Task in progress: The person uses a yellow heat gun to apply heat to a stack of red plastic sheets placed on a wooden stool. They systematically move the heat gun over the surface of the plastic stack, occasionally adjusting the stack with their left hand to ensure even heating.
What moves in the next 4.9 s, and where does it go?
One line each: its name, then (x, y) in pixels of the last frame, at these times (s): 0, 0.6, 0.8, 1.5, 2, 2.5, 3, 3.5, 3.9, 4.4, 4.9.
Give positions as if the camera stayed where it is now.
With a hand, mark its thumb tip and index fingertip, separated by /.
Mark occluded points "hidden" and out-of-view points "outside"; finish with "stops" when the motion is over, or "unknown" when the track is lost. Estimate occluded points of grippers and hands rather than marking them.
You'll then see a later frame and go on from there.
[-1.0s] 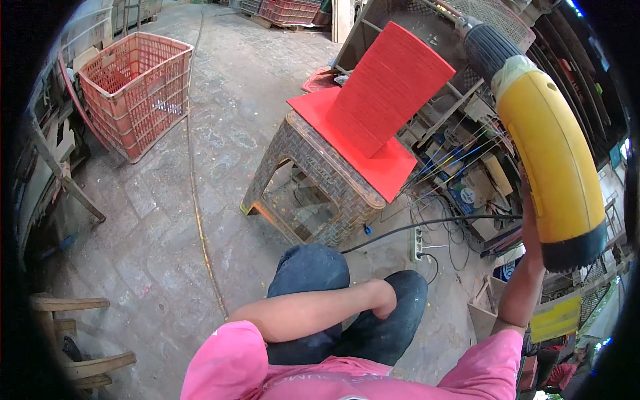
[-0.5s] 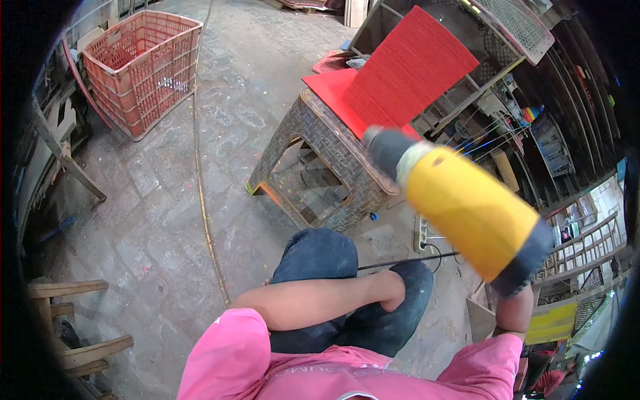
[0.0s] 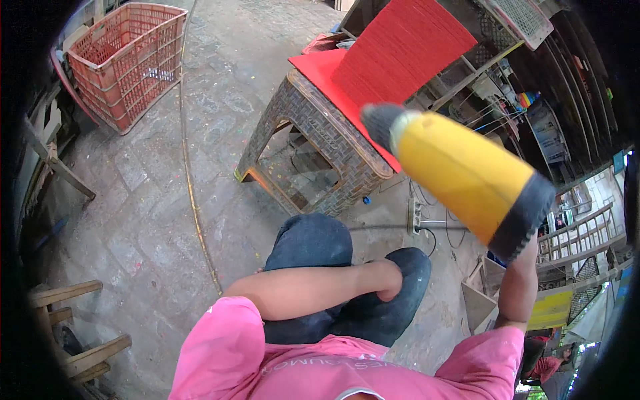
yellow heat gun: (455, 172) (488, 208) (499, 222) (527, 263) (534, 238) (505, 255) (507, 238) (513, 149) (573, 121) (555, 157) (531, 160)
left hand: (377, 293)/(377, 292) (378, 298)/(379, 298) (378, 302)/(380, 303) (353, 353)/(354, 339) (350, 355)/(352, 342) (350, 347)/(351, 341) (357, 343)/(363, 335) (355, 338)/(360, 330) (356, 331)/(370, 322) (380, 56)/(360, 6) (401, 41)/outside

